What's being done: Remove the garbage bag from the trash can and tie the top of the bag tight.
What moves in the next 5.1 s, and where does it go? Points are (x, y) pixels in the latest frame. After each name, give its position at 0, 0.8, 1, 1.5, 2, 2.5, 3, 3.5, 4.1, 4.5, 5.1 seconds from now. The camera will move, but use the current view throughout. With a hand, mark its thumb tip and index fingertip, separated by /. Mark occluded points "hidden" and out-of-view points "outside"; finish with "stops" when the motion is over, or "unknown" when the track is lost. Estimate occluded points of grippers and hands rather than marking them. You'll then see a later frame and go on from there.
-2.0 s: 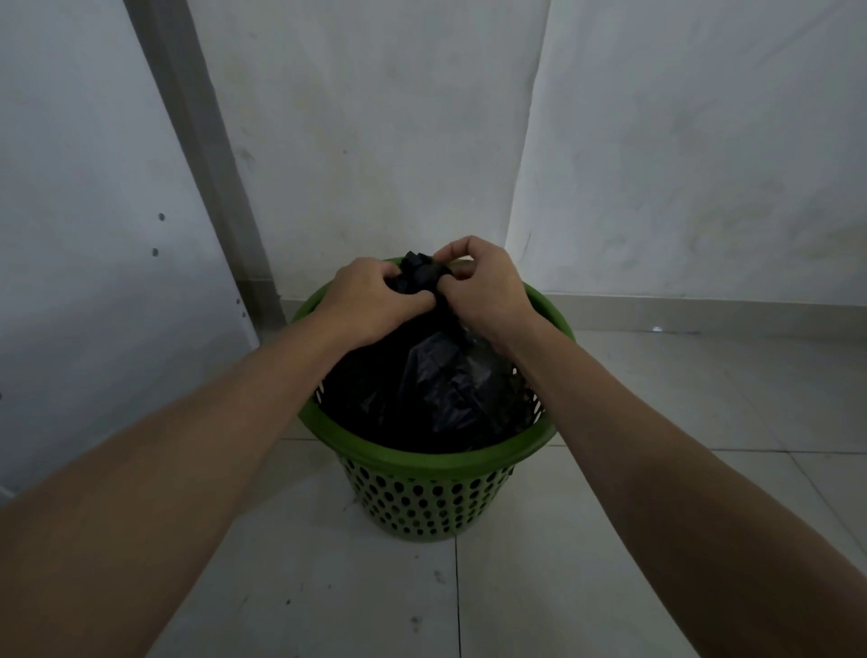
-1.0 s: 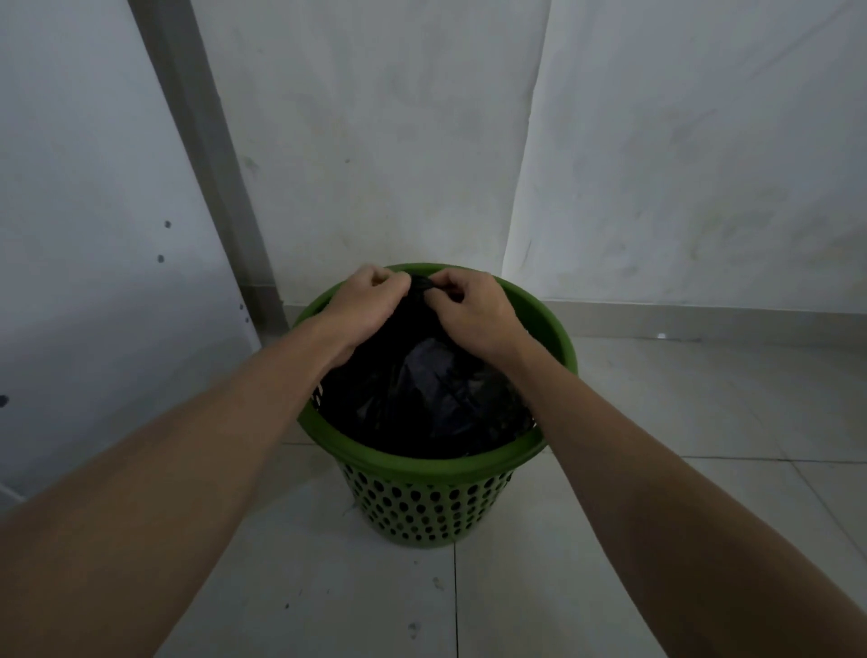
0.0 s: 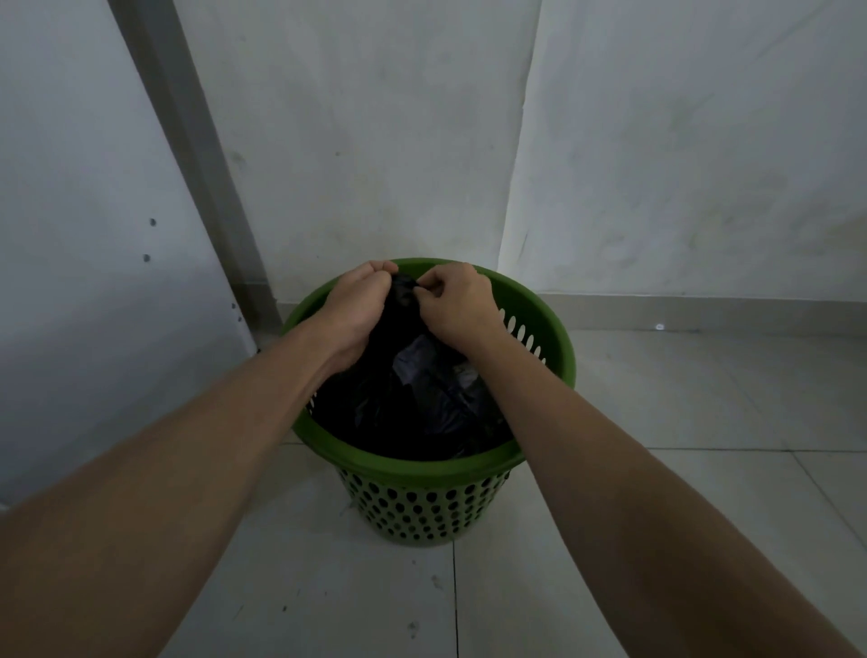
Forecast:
full black garbage bag: (410, 380) (418, 381) (416, 379) (416, 383) (417, 382) (419, 379) (419, 376) (426, 370) (434, 374) (434, 376) (441, 379)
left hand: (384, 293)/(404, 273) (396, 290)/(402, 277) (402, 283)/(404, 265) (409, 276)/(426, 272) (402, 257)/(412, 270) (394, 261)/(391, 264) (415, 284)/(406, 260) (415, 268)/(416, 264) (424, 285)/(437, 279) (436, 315)/(438, 294) (439, 314)/(443, 311)
right hand: (420, 289)/(414, 292) (424, 301)/(427, 280) (420, 291)/(430, 278) (428, 295)/(429, 291) (397, 296)/(417, 287) (408, 288)/(422, 288) (417, 279)/(416, 280) (419, 237)/(420, 249) (444, 270)/(447, 272) (446, 245)/(448, 265) (428, 251)/(434, 264)

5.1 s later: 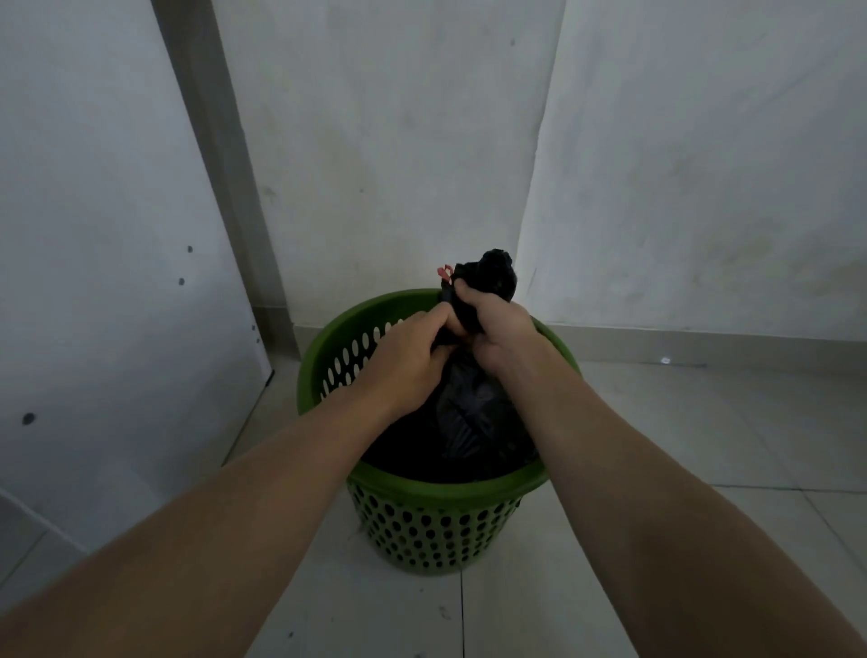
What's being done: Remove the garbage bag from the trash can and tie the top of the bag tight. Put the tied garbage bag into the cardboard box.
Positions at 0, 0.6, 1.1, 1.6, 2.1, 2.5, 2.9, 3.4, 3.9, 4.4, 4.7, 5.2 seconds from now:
full black garbage bag: (457, 404) (432, 405) (421, 396) (443, 366) (458, 285) outside hidden hidden hidden hidden hidden hidden
left hand: (457, 342)/(461, 339) (395, 320)/(395, 293) (334, 365)/(316, 333) (337, 372)/(310, 331) (333, 315)/(295, 295) outside unknown
right hand: (447, 283)/(451, 295) (396, 347)/(399, 345) (408, 321)/(414, 323) (424, 239)/(429, 246) (450, 100)/(458, 119) outside unknown

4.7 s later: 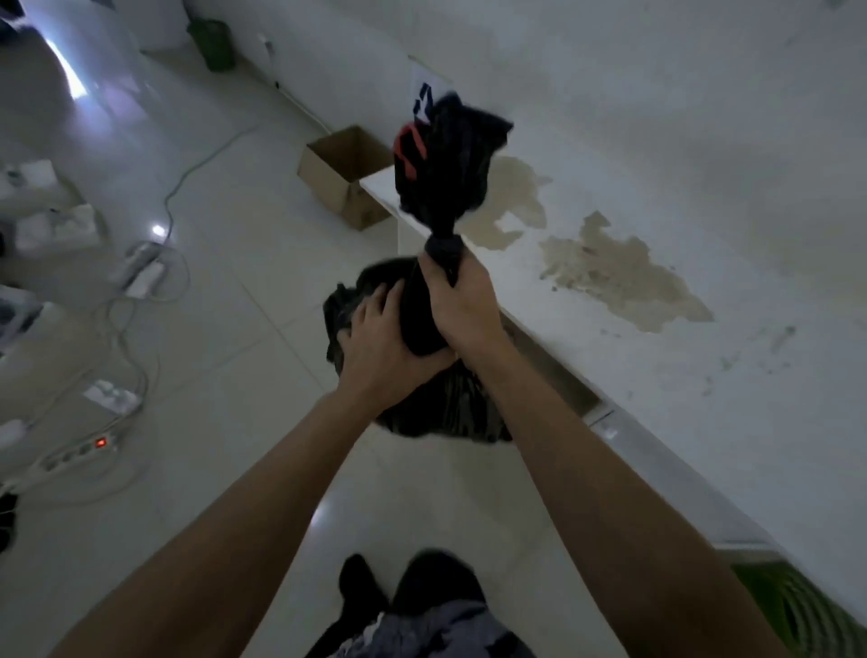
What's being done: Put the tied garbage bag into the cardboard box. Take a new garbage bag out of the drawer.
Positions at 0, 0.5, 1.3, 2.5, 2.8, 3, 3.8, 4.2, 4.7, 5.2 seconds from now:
full black garbage bag: (420, 346) (329, 182) (246, 63) (332, 98) (347, 142) (351, 162) (360, 172) stops
left hand: (460, 342)/(400, 273) (339, 155)/(308, 102) (237, 24)/outside (324, 77)/(328, 70) (339, 123)/(345, 117) (344, 143)/(350, 140) (342, 152)/(350, 151) (319, 90)/(319, 91) (277, 26)/(279, 31) (267, 49)/(267, 53)
right hand: (422, 249)/(423, 250) (306, 66)/(314, 77) outside (326, 52)/(329, 55) (348, 104)/(349, 107) (355, 127)/(354, 130) (352, 151)/(361, 153) (321, 95)/(323, 100) (280, 18)/(281, 26) (261, 46)/(261, 44)

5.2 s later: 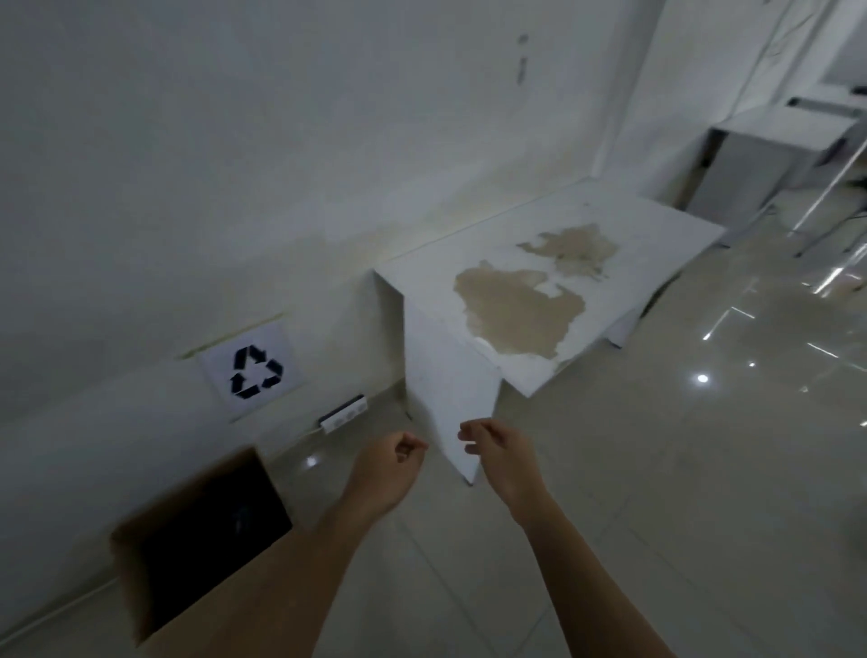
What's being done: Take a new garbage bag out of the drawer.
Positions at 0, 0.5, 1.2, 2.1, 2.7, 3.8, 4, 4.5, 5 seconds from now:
white desk drawer: hidden hidden hidden hidden (711, 255) (697, 264) (712, 270) (722, 281) (719, 282)
left hand: (422, 447)/(427, 450) (562, 356)/(566, 358) (670, 279)/(673, 281) (729, 231)/(730, 233) (697, 268)/(684, 248) (688, 258)/(684, 247) (690, 257)/(683, 248) (691, 261)/(682, 251) (704, 266)/(703, 264)
right hand: (473, 429)/(458, 434) (608, 344)/(596, 350) (697, 283)/(690, 289) (743, 228)/(740, 233) (726, 263)/(724, 266) (690, 267)/(693, 269) (706, 274)/(708, 277) (718, 288)/(718, 291) (714, 288)/(716, 293)

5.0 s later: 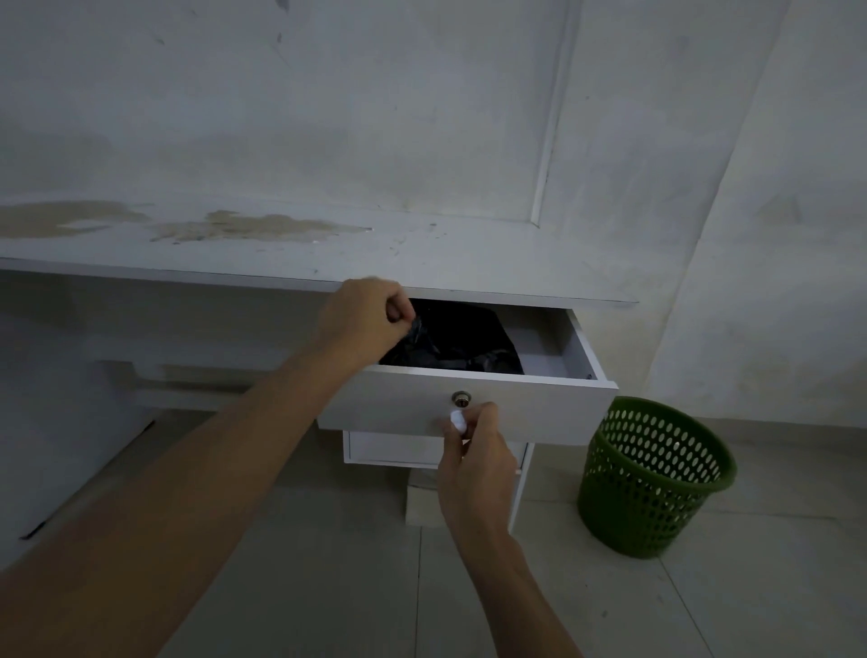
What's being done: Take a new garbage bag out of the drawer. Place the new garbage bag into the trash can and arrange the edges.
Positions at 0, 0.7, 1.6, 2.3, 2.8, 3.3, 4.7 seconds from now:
white desk drawer: (461, 395) (460, 395) (461, 359) (461, 329) (423, 304) stops
new empty black garbage bag: (452, 338) (462, 336) (397, 264) (392, 267) (393, 268) (472, 379) (666, 509)
left hand: (409, 319)/(410, 313) (436, 330)/(436, 333) (365, 252)/(360, 255) (352, 252)/(357, 251) (358, 250)/(364, 249) (443, 354)/(445, 338) (667, 473)/(655, 481)
right hand: (457, 415)/(456, 430) (458, 414)/(461, 431) (452, 374)/(457, 370) (457, 328)/(458, 321) (455, 332)/(455, 323) (524, 352)/(518, 356) (675, 507)/(664, 482)

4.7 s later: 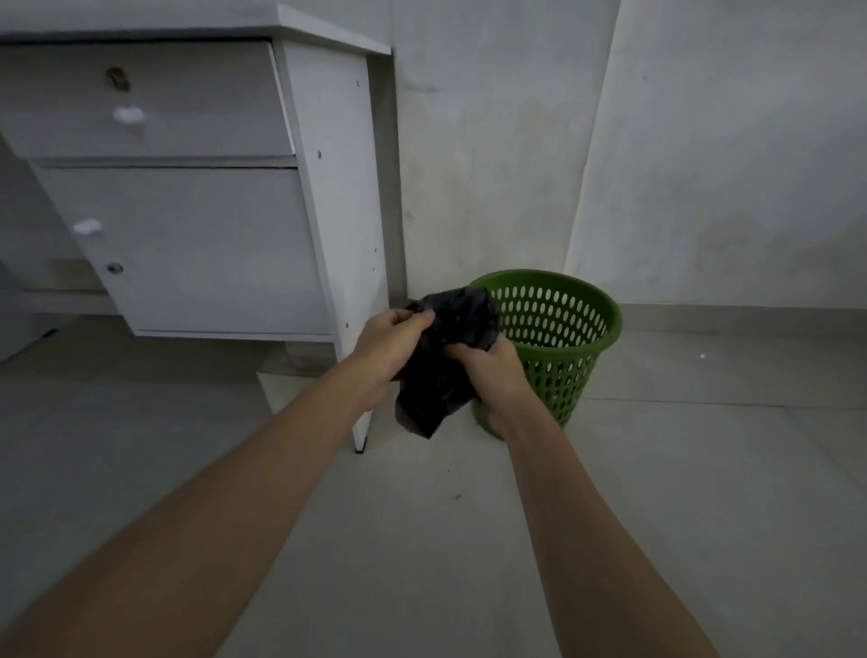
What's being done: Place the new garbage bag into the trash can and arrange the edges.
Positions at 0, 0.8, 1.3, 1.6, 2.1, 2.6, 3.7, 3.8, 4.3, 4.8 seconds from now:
new empty black garbage bag: (443, 355) (470, 402) (479, 398) (458, 412) (456, 432) (469, 429) (460, 402) (465, 406) (473, 405) (490, 400)
left hand: (433, 307)/(432, 322) (458, 320)/(458, 331) (414, 353)/(386, 336) (460, 361)/(457, 360) (462, 373)/(456, 383) (413, 357)/(414, 358) (421, 351)/(424, 369) (420, 353)/(424, 368) (393, 353)/(404, 363) (482, 387)/(476, 361)
right hand: (444, 350)/(447, 324) (480, 360)/(481, 360) (524, 347)/(526, 348) (480, 367)/(477, 350) (497, 358)/(509, 344) (515, 353)/(517, 354) (479, 360)/(492, 348) (484, 355)/(499, 356) (491, 359)/(481, 364) (491, 350)/(498, 356)

